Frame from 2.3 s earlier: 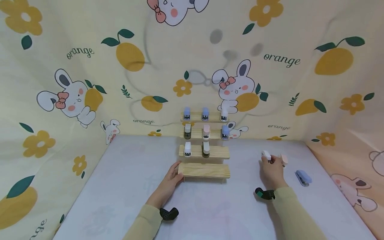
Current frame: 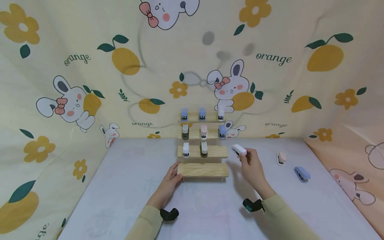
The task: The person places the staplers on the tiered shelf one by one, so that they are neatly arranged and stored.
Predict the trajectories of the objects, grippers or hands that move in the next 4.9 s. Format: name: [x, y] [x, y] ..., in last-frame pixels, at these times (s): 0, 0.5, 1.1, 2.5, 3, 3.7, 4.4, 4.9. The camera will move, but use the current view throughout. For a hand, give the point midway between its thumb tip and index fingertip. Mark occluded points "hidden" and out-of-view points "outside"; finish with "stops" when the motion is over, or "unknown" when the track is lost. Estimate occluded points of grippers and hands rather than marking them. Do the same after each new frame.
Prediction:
white mini stapler: [239, 151] [228, 148] [224, 149] stops
right hand: [246, 152] [233, 150] [227, 151] [226, 151] [244, 153] [278, 153] [285, 155] [285, 154]

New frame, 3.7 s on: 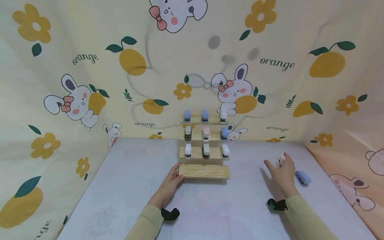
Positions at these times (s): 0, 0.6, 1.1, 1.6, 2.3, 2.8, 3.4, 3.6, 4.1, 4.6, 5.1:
pink mini stapler: [281, 159] [283, 160] [282, 160] [282, 161] [282, 162] [282, 161] [268, 165] [259, 167] [244, 169] [226, 171] [206, 171]

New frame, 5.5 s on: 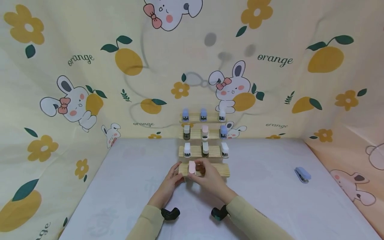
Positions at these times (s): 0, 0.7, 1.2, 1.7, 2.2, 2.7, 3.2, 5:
right hand: [195, 168] [192, 168] [193, 170] [194, 170] [210, 172] [232, 168] [250, 163] [303, 165]

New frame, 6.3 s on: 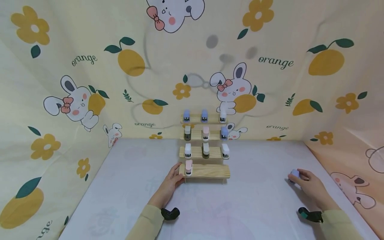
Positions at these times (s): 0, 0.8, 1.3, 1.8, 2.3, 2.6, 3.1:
blue mini stapler: [294, 175] [285, 178] [263, 175] [243, 175] [223, 173] [213, 171] [207, 169]
right hand: [299, 172] [288, 175] [265, 173] [243, 174] [224, 173] [215, 171] [209, 169]

